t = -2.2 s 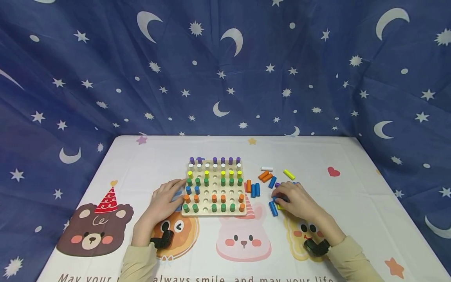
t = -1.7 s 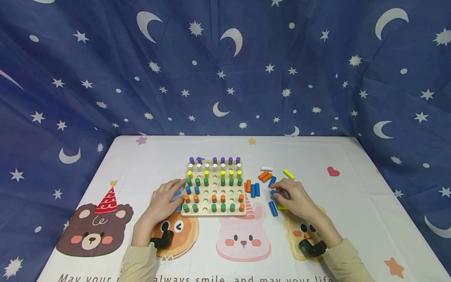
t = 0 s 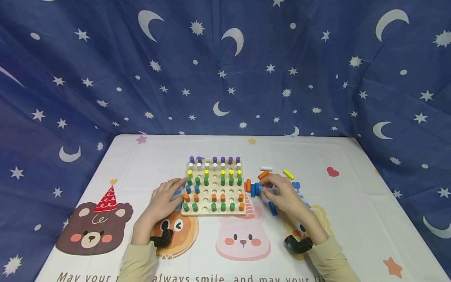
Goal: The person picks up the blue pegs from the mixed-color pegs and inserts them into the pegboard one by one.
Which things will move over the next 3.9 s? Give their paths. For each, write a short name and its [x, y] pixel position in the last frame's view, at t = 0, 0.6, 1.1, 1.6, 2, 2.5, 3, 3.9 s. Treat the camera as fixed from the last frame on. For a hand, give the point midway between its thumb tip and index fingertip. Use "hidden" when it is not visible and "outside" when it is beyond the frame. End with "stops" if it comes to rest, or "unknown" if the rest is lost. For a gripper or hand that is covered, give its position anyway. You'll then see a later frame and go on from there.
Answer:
blue peg: [260, 188] [255, 186] [247, 184] [237, 183] [230, 184] [221, 184] [212, 186] [207, 188]
right hand: [260, 188] [254, 186] [246, 184] [235, 183] [229, 183] [220, 183] [211, 185] [206, 187]

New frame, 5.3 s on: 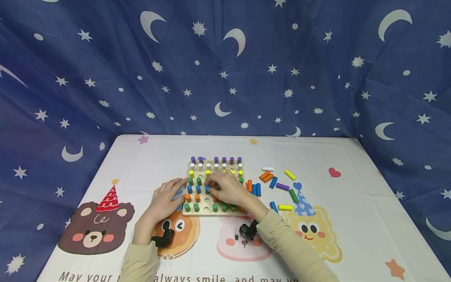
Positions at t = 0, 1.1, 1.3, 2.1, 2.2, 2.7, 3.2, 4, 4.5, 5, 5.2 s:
right hand: [206, 188] [211, 184] [213, 185] [233, 190] [236, 191] [252, 196] [265, 200] [268, 203] [267, 205] [265, 202] [264, 201]

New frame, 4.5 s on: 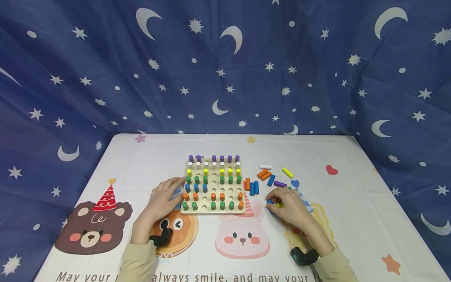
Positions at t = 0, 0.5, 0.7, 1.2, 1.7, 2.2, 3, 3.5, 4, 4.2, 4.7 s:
blue peg: [270, 203] [268, 200] [267, 199] [264, 197] [261, 194] [258, 191] [251, 185] [243, 183] [233, 181] [230, 182] [222, 184]
right hand: [265, 203] [263, 200] [262, 199] [260, 198] [257, 194] [256, 191] [249, 184] [240, 182] [231, 181] [227, 181] [220, 182]

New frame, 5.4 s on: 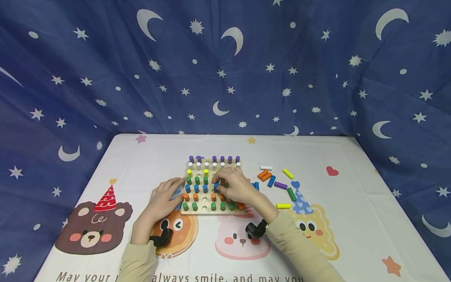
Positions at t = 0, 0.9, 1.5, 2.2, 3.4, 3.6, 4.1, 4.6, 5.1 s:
right hand: [214, 186] [212, 187] [213, 187] [220, 187] [252, 182] [254, 182] [254, 184] [254, 186] [254, 188]

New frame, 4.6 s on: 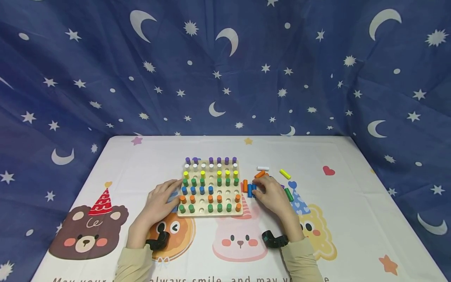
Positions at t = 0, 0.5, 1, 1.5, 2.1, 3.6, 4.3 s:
blue peg: [254, 189] [254, 189] [254, 189] [255, 187] [254, 185] [232, 186] [223, 187]
right hand: [252, 186] [252, 189] [252, 190] [253, 188] [251, 186] [229, 187] [221, 187]

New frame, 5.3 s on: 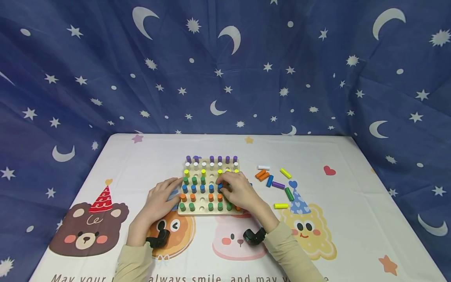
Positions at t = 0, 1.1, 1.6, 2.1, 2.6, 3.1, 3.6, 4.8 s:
right hand: [218, 186] [219, 187] [225, 184] [237, 182] [246, 183] [250, 185] [249, 187] [249, 189]

